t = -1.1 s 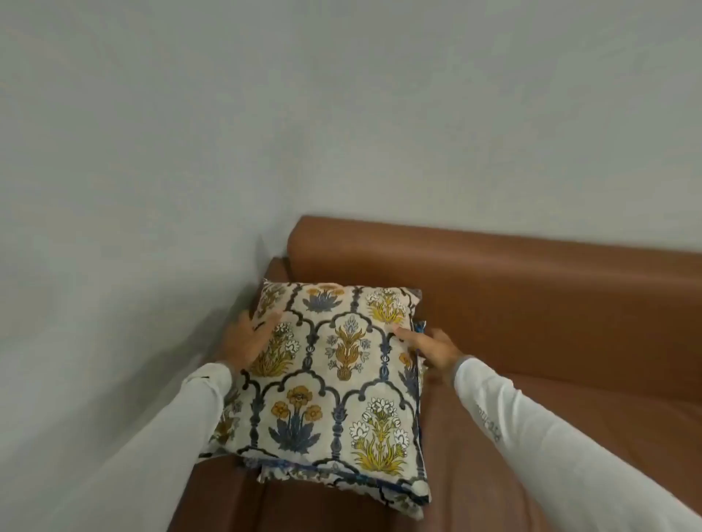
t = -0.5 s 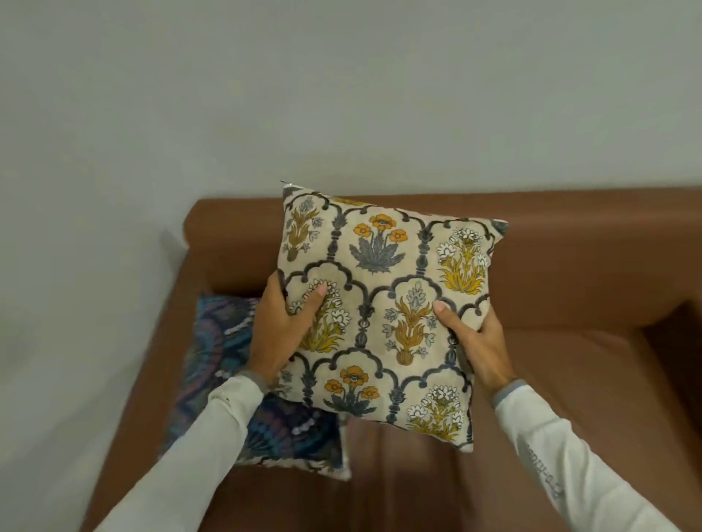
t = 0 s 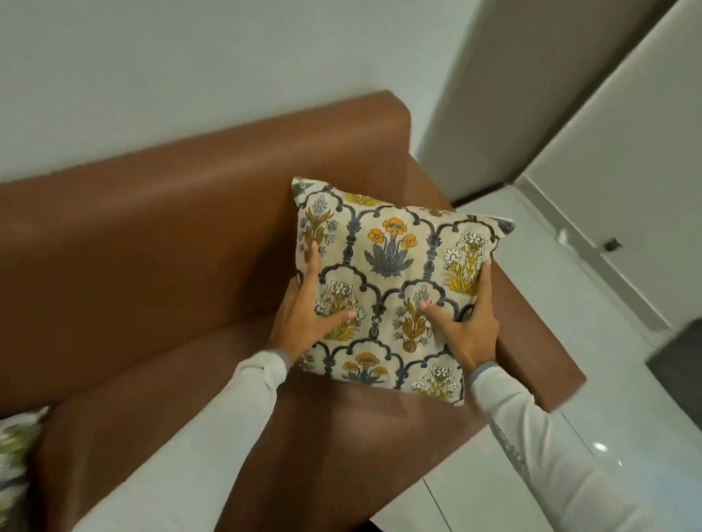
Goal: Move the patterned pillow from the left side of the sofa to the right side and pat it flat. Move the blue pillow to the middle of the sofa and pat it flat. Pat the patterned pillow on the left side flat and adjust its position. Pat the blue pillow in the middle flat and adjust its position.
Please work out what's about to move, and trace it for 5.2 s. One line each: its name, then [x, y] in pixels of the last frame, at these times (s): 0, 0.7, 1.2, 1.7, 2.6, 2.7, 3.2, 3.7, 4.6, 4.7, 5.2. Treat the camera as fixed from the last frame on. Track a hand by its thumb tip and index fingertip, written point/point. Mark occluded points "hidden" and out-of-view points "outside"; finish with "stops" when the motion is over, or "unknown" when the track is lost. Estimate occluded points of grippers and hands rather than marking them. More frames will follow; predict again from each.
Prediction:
cream floral patterned pillow: [389, 293] [420, 270] [430, 263] stops
blue fan-patterned pillow: outside outside outside outside [183, 363] [175, 367] [144, 380] [144, 380] [151, 383] [169, 376] [156, 345]
cream floral patterned pillow: [15, 466] [15, 466] [15, 466] [15, 466] [15, 466] [15, 466] outside outside outside stops
left hand: [361, 311]/[314, 241] [337, 298]/[318, 253] outside outside [123, 450]/[50, 418] [96, 462]/[33, 431] outside outside [2, 438]/outside [58, 412]/[28, 399] [60, 401]/[32, 378]
right hand: [415, 305]/[479, 259] [367, 293]/[391, 240] outside outside [164, 407]/[209, 327] [144, 412]/[186, 336] outside/[15, 448] outside [88, 349]/[137, 289] [147, 335]/[219, 283] [146, 324]/[194, 293]

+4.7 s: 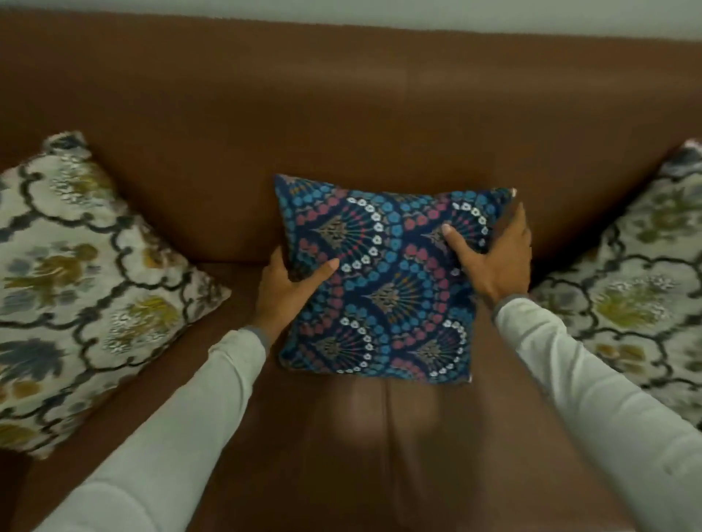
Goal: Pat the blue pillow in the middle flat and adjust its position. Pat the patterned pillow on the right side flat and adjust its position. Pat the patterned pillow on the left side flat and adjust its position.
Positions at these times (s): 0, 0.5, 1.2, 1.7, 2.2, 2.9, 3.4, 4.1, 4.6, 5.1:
cream floral patterned pillow: [642, 302] [642, 302] [642, 302] [598, 290] [637, 283] outside outside hidden hidden hidden
blue fan-patterned pillow: [386, 283] [390, 249] [376, 240] stops
cream floral patterned pillow: [77, 291] [77, 291] [77, 291] [77, 291] [77, 291] [77, 291] [77, 291] [59, 299] [92, 280] [85, 289]
left hand: [341, 262]/[296, 243] [355, 252]/[316, 224] [585, 246]/[560, 179] [676, 303]/[611, 240] [682, 298]/[642, 226] outside [487, 179]/[441, 104] outside [13, 336]/outside outside
right hand: [441, 226]/[513, 207] [465, 211]/[475, 208] [603, 262]/[673, 234] outside outside outside [531, 154]/[571, 96] [105, 262]/[149, 225] [89, 224]/[141, 217] [46, 239]/[63, 179]

